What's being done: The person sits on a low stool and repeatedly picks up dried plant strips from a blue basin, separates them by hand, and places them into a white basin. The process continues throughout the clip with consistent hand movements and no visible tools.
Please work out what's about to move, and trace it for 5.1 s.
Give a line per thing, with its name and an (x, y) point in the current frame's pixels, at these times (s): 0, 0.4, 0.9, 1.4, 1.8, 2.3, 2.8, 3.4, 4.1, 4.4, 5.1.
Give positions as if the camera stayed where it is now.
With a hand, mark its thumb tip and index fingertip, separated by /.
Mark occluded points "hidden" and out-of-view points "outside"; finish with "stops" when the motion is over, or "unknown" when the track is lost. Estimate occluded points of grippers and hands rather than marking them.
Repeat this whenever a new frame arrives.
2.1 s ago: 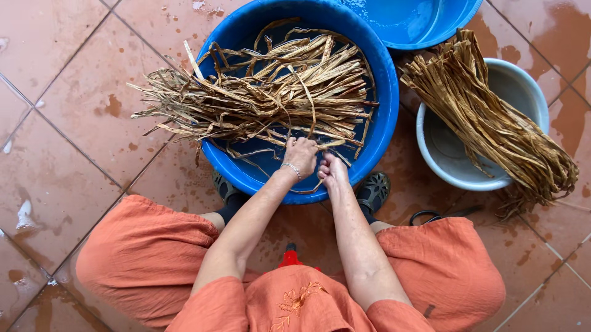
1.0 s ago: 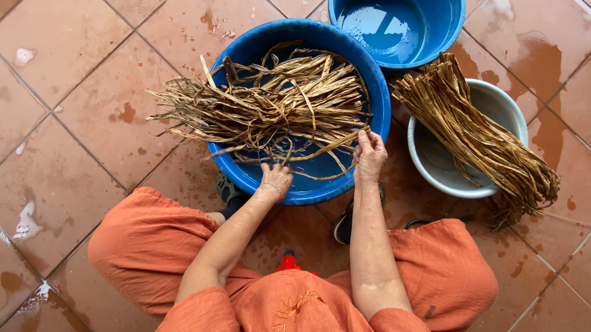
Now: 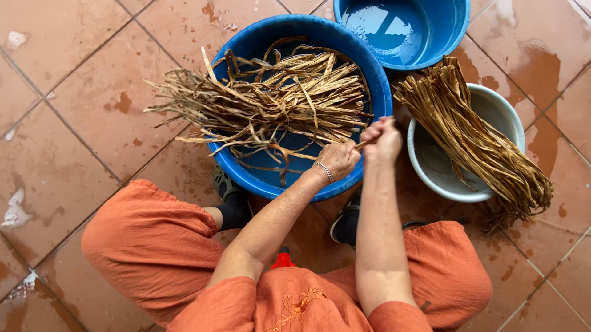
small bunch of dried plant strips: (328, 155) (370, 152) (390, 139) (372, 132) (347, 144) (330, 154) (341, 157) (364, 136) (414, 126) (426, 120) (300, 164)
left hand: (354, 153)/(349, 156) (337, 168)/(334, 168) (292, 168)/(292, 166) (296, 177)/(299, 173) (294, 135)/(293, 140) (298, 161)/(287, 157) (336, 134)/(335, 136) (355, 150)/(353, 154) (349, 161)/(346, 165) (311, 163)/(308, 167) (311, 152)/(313, 169)
right hand: (395, 115)/(384, 118) (474, 109)/(468, 105) (540, 108)/(532, 105) (402, 78)/(401, 92) (307, 147)/(311, 142) (327, 132)/(331, 127) (345, 119)/(337, 121) (423, 92)/(414, 90) (535, 73)/(523, 68) outside/(578, 70) (332, 128)/(323, 136)

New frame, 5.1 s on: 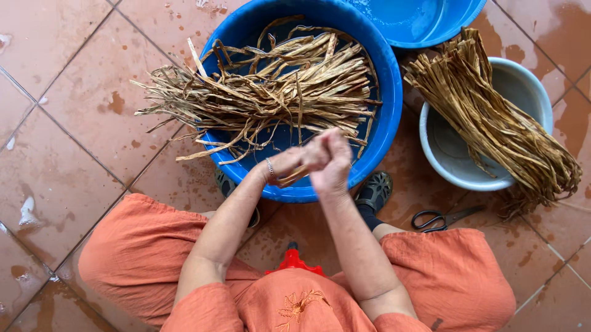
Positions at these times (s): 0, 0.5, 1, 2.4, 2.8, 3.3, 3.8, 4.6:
small bunch of dried plant strips: (303, 168) (312, 185) (323, 170) (306, 167) (308, 175) (326, 156) (331, 144) (353, 148)
left hand: (315, 152)/(317, 169) (304, 125)/(296, 122) (318, 152)/(321, 148) (286, 145)/(290, 130) (301, 145)/(300, 143) (314, 155)/(312, 153) (352, 141)/(346, 143) (266, 168)/(266, 166)
right hand: (336, 130)/(326, 139) (322, 156)/(319, 158) (340, 126)/(335, 121) (338, 137)/(329, 141) (317, 148)/(318, 151) (347, 127)/(341, 125) (360, 128)/(344, 129) (436, 125)/(424, 125)

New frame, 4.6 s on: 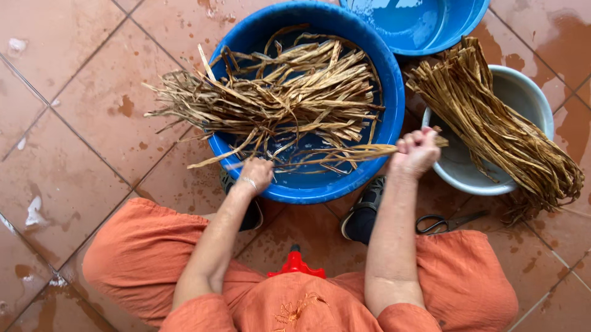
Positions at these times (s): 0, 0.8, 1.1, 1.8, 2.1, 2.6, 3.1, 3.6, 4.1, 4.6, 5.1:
small bunch of dried plant strips: (356, 152) (324, 166) (327, 160) (329, 158) (355, 151) (378, 145) (346, 152) (334, 156) (340, 154) (334, 146) (365, 147)
left hand: (270, 170)/(270, 168) (320, 139)/(319, 138) (316, 159)/(317, 153) (337, 147)/(337, 149) (341, 166)/(338, 168) (299, 173)/(296, 173) (304, 144)/(304, 136) (321, 139)/(320, 136) (329, 148)/(328, 140) (340, 142)/(338, 144) (329, 174)/(327, 175)
right hand: (438, 130)/(426, 130) (343, 136)/(337, 136) (347, 128)/(344, 128) (351, 125)/(346, 126) (410, 123)/(403, 123) (474, 125)/(467, 125) (325, 136)/(322, 137) (354, 124)/(346, 125) (344, 132)/(349, 131) (348, 126)/(340, 130) (431, 117)/(426, 117)

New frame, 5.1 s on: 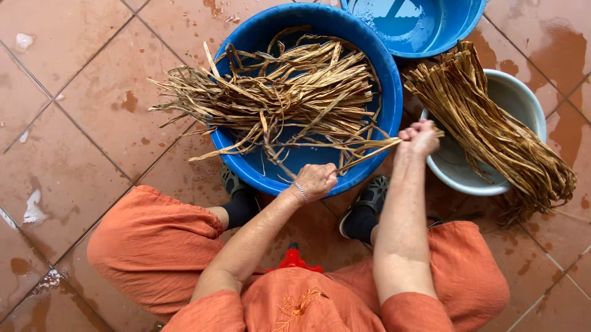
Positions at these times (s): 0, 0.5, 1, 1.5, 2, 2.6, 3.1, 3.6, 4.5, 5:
small bunch of dried plant strips: (365, 149) (379, 145) (341, 165) (335, 168) (337, 163) (366, 140) (380, 132) (340, 115) (301, 169) (323, 161)
left hand: (330, 174)/(328, 176) (285, 170)/(283, 169) (302, 169)/(310, 152) (330, 130)/(325, 124) (341, 131)/(341, 131) (344, 162)/(339, 164) (282, 157)/(282, 157) (341, 155)/(324, 79) (281, 176)/(291, 161) (347, 129)/(347, 125)
right hand: (429, 122)/(424, 123) (475, 122)/(470, 125) (333, 148)/(331, 152) (343, 136)/(346, 139) (347, 127)/(342, 125) (436, 110)/(425, 110) (486, 105)/(471, 103) (413, 52)/(384, 72) (346, 147)/(343, 154) (353, 119)/(354, 122)

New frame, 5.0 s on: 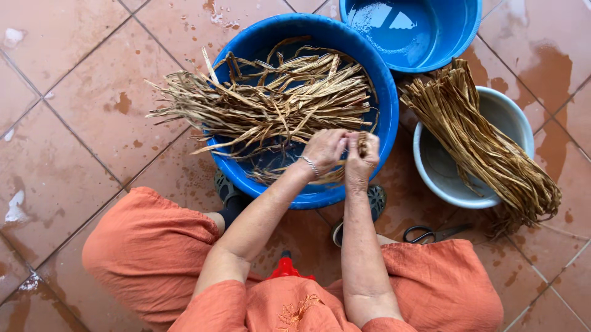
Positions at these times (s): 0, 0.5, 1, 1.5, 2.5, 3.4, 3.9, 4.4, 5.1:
small bunch of dried plant strips: (323, 173) (366, 157) (385, 152) (324, 163) (333, 159) (386, 144) (365, 138) (312, 168) (339, 139)
left hand: (348, 142)/(348, 137) (356, 164)/(354, 162) (304, 180)/(304, 178) (304, 156)/(301, 148) (358, 145)/(356, 140) (288, 175)/(290, 155) (346, 169)/(342, 157) (292, 174)/(291, 160) (345, 161)/(332, 101)
right hand: (354, 133)/(354, 136) (428, 129)/(414, 134) (489, 122)/(474, 125) (338, 132)/(342, 132) (369, 129)/(361, 131) (472, 105)/(461, 105) (437, 96)/(413, 105) (344, 138)/(348, 143) (355, 107)/(345, 115)

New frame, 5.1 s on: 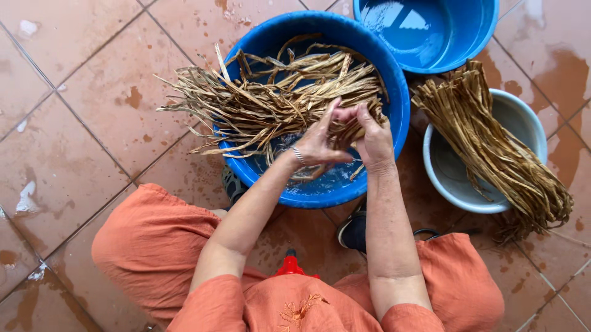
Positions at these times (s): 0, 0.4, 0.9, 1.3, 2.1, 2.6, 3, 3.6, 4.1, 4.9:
small bunch of dried plant strips: (344, 136) (332, 86) (286, 77) (257, 67) (177, 72) (288, 63) (497, 141) (492, 132) (487, 135) (487, 135)
left hand: (349, 159)/(337, 98) (350, 67)/(346, 78) outside/(285, 33) outside outside/(68, 7) (201, 12)/(207, 21) (427, 80)/(420, 85) (310, 126)/(313, 121) (313, 151)/(319, 142) (322, 143)/(325, 128)
right hand: (361, 104)/(351, 112) (340, 107)/(345, 75) (293, 101)/(288, 118) (278, 125)/(282, 125) (278, 135)/(282, 134) (397, 111)/(401, 114) (566, 198)/(560, 195) (490, 148)/(500, 139) (321, 162)/(320, 165) (352, 141)/(349, 147)

